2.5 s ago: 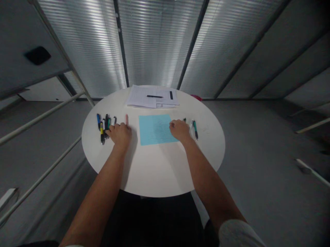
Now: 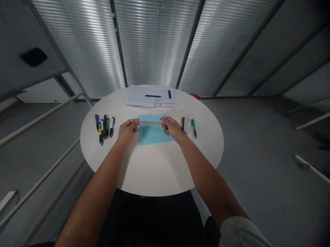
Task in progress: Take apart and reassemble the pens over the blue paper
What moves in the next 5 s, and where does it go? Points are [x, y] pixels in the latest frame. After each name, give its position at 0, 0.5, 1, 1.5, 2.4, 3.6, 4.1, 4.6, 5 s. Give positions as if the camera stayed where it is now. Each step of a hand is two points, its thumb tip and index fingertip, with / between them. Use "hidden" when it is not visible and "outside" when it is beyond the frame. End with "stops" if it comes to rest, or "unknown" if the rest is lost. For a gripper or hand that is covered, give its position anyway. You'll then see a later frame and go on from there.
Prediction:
pink pen: [152, 123] [152, 123] [152, 125] [150, 124] [150, 123] [169, 120] [168, 120] [167, 124] [168, 126]
thin black ink refill: hidden hidden hidden hidden hidden [141, 121] [142, 121] [142, 124] [148, 127]
left hand: [139, 122]/[139, 122] [139, 121]/[138, 122] [139, 123]/[137, 126] [134, 121]/[133, 125] [133, 118]/[132, 124] [142, 131]/[144, 129] [137, 126]/[138, 122] [137, 126]/[138, 126] [141, 126]/[142, 128]
right hand: [161, 120]/[161, 120] [161, 122]/[160, 119] [162, 117]/[160, 121] [157, 122]/[159, 120] [159, 120]/[159, 122] [172, 113]/[171, 113] [171, 113]/[169, 112] [165, 122]/[162, 119] [158, 128]/[156, 125]

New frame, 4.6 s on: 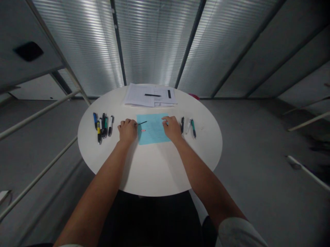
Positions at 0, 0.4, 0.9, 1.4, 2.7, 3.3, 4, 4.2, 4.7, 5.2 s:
pink pen: [167, 123] [168, 126] [169, 129] [170, 132] [164, 126] [161, 126] [170, 118] [169, 116] [157, 120] [150, 126]
thin black ink refill: [141, 123] [148, 126] [157, 123] [156, 123] [156, 123] [156, 123] [136, 119] [136, 119] [136, 120] [136, 116]
left hand: [137, 125]/[138, 125] [141, 126]/[142, 127] [140, 127]/[141, 126] [128, 121]/[128, 117] [138, 127]/[140, 125] [138, 126]/[141, 126] [142, 119]/[142, 121] [139, 118]/[140, 119] [141, 119]/[142, 121] [140, 120]/[141, 115]
right hand: [165, 122]/[162, 119] [158, 128]/[156, 124] [161, 126]/[160, 124] [173, 119]/[171, 117] [161, 128]/[163, 128] [162, 129]/[163, 128] [171, 110]/[164, 118] [174, 109]/[167, 116] [157, 120]/[158, 119] [151, 130]/[148, 124]

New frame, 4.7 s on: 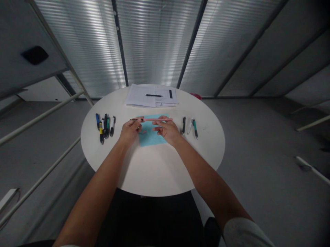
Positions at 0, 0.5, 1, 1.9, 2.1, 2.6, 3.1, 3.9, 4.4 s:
pink pen: [158, 120] [150, 126] [158, 119] [157, 124] [157, 125] [157, 125] [156, 126] [156, 123] [156, 123]
thin black ink refill: [137, 120] [136, 116] [155, 109] hidden hidden hidden hidden hidden hidden
small pink pen tip: [145, 132] [145, 132] [144, 131] [141, 129] [141, 125] [143, 125] [145, 125] [139, 123] [143, 124]
left hand: [142, 119]/[143, 121] [140, 120]/[141, 116] [145, 131]/[144, 129] [140, 127]/[139, 129] [141, 124]/[140, 123] [143, 125]/[143, 124] [145, 127]/[143, 119] [141, 122]/[141, 120] [145, 125]/[143, 123]
right hand: [157, 120]/[159, 119] [152, 130]/[148, 125] [156, 122]/[157, 120] [157, 126]/[156, 125] [156, 126]/[155, 125] [156, 126]/[154, 125] [153, 127]/[152, 126] [156, 126]/[154, 124] [156, 125]/[154, 124]

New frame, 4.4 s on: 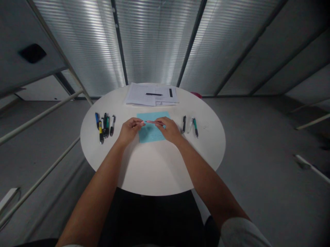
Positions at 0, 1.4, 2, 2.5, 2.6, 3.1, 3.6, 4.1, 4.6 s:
pink pen: [156, 122] [155, 128] [155, 126] [155, 121] [155, 122] [155, 122] [154, 123] [168, 117] [184, 125]
left hand: [145, 124]/[143, 123] [146, 126]/[143, 127] [141, 123]/[140, 124] [141, 122]/[139, 124] [141, 122]/[140, 124] [141, 123]/[139, 124] [140, 122]/[140, 123] [140, 127]/[142, 123] [140, 130]/[143, 129]
right hand: [156, 125]/[154, 123] [155, 128]/[153, 128] [162, 120]/[163, 118] [164, 117]/[164, 118] [165, 117]/[164, 119] [164, 117]/[165, 124] [163, 117]/[166, 129] [179, 107]/[176, 115] [194, 108]/[191, 115]

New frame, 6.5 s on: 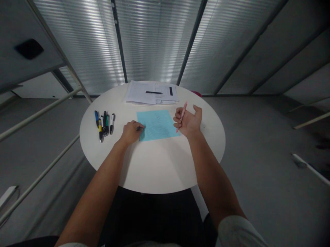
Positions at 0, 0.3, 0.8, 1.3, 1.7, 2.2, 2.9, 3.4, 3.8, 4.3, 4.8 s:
pink pen: [181, 117] [183, 116] [183, 118] [186, 120] [188, 122] stops
white pen with black grip: [112, 124] [112, 124] [112, 124] [112, 124] [112, 124] [122, 121] [155, 120] [154, 119] stops
left hand: [141, 129]/[144, 128] [141, 129]/[144, 128] [141, 129]/[144, 128] [141, 129]/[144, 128] [131, 124]/[132, 119] [125, 125]/[123, 120] [143, 121]/[143, 121] [141, 119]/[140, 119] stops
right hand: [187, 105]/[180, 111] [179, 119]/[179, 109] [182, 121]/[184, 118] [187, 120]/[186, 117] [164, 125]/[161, 123] [164, 124]/[161, 124] [164, 116]/[162, 119] stops

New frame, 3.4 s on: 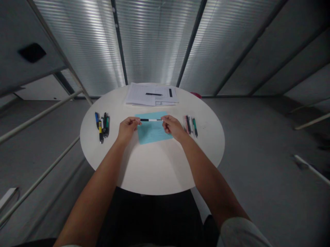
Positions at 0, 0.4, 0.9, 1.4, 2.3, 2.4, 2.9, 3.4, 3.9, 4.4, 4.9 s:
white pen with black grip: [153, 120] [153, 121] [152, 120] [152, 120] [152, 120] [152, 120] [153, 121] [153, 121] [154, 122] [157, 119] [160, 120]
left hand: [140, 120]/[140, 121] [140, 121]/[140, 120] [139, 120]/[139, 121] [140, 119]/[139, 121] [139, 119]/[138, 121] [139, 119]/[139, 121] [139, 120]/[139, 123] [140, 121]/[140, 123] [141, 121]/[140, 123] [139, 120]/[138, 122] [147, 129]/[145, 125]

